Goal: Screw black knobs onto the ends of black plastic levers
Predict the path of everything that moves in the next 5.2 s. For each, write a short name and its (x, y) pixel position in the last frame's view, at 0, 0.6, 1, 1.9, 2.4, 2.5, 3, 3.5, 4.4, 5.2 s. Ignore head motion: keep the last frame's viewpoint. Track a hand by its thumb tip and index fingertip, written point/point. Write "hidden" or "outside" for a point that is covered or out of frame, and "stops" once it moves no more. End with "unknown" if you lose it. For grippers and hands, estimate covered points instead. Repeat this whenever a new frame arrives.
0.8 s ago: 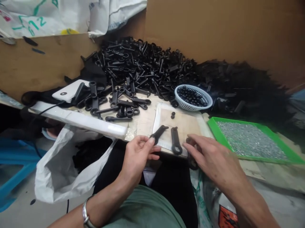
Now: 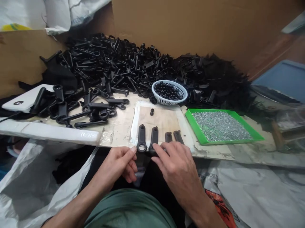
black plastic lever: (169, 139) (170, 147) (168, 144) (167, 139) stops
handful of black knobs: hidden hidden hidden (165, 92) (165, 93) (165, 94) (151, 108) (158, 116) stops
small black knob: hidden hidden hidden hidden hidden hidden hidden hidden (184, 121) (182, 129)
left hand: (140, 147)/(136, 162) (156, 154)/(164, 148) (157, 159)/(163, 151) (144, 149)/(147, 143) (135, 148)/(139, 144) (132, 147)/(137, 143) (134, 146)/(138, 144) (131, 150)/(141, 145) (174, 162)/(180, 157) (181, 159)/(187, 149)
right hand: (157, 156)/(154, 147) (176, 162)/(172, 149) (174, 159)/(167, 148) (162, 96)/(162, 91) (160, 98)/(162, 96) (160, 97)/(162, 96) (150, 107)/(149, 110) (164, 107)/(159, 107) (185, 125)/(180, 123) (183, 132)/(179, 132)

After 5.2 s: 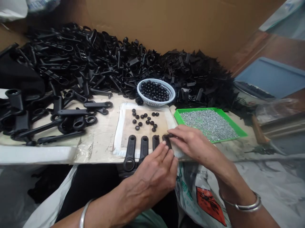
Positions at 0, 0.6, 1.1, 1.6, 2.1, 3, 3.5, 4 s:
black plastic lever: (167, 144) (167, 143) (167, 144) (167, 143) (167, 143) (162, 143) (167, 152) (167, 152)
small black knob: hidden hidden hidden hidden hidden (154, 115) (166, 129) (162, 134)
left hand: (170, 168)/(176, 156) (171, 167)/(175, 158) (172, 166)/(175, 158) (171, 166)/(174, 161) (170, 165)/(174, 161) (165, 167)/(165, 164) (155, 165)/(159, 160) (155, 166)/(159, 160)
right hand: (172, 137)/(167, 137) (179, 140)/(168, 140) (171, 139)/(171, 142) (168, 140)/(165, 137) (172, 137)/(172, 143) (155, 117)/(154, 115) (165, 132)/(166, 125) (164, 136)/(160, 134)

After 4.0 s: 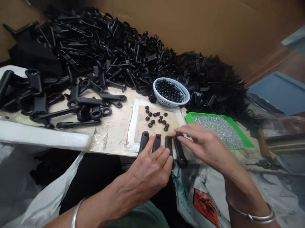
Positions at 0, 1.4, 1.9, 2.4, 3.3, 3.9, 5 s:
small black knob: (178, 134) (174, 134) (179, 136) (184, 138) (171, 135) (172, 135) (170, 137)
right hand: (180, 137)/(174, 133) (180, 136)/(174, 132) (181, 138)/(179, 131) (185, 140)/(182, 134) (178, 137)/(170, 135) (177, 139)/(174, 141) (172, 139)/(169, 136)

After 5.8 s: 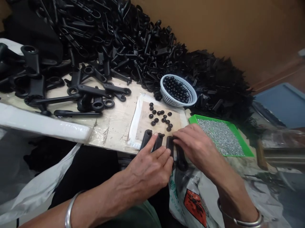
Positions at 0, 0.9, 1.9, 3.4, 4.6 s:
small black knob: hidden (186, 127) (164, 135) stops
left hand: (168, 164)/(172, 159) (170, 168)/(170, 158) (157, 162)/(162, 158) stops
right hand: (176, 140)/(172, 138) (186, 129)/(180, 124) (167, 138)/(165, 135) (164, 139)/(167, 143) (163, 137)/(161, 137)

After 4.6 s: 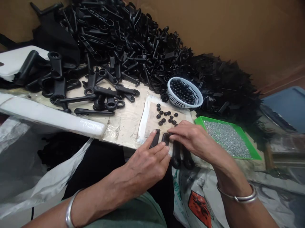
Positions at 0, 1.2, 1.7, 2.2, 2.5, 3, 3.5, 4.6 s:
small black knob: (169, 134) (178, 126) (182, 126) (181, 128) (173, 133) stops
right hand: (170, 136)/(168, 136) (178, 128)/(178, 127) (184, 129)/(182, 126) (184, 131)/(179, 125) (176, 136)/(173, 131) (172, 136)/(172, 136) (171, 136)/(172, 135) (178, 131)/(172, 123)

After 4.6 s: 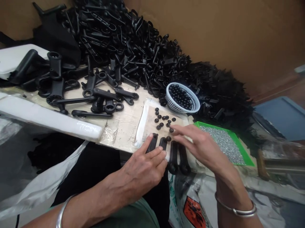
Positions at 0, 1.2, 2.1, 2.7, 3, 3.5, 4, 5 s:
small black knob: (172, 130) (178, 131) (160, 133) (158, 134) (158, 134) (158, 134) (153, 131) (153, 131)
left hand: (161, 163)/(167, 161) (161, 169)/(164, 162) (148, 159)/(156, 156) (147, 159)/(156, 156) (147, 160)/(156, 156) (149, 159)/(156, 156) (151, 164)/(157, 156) (188, 200)/(191, 208)
right hand: (176, 136)/(170, 127) (179, 133)/(177, 129) (162, 136)/(159, 132) (159, 137)/(158, 135) (159, 136)/(160, 138) (157, 137)/(162, 140) (227, 141)/(221, 138) (205, 140)/(199, 134)

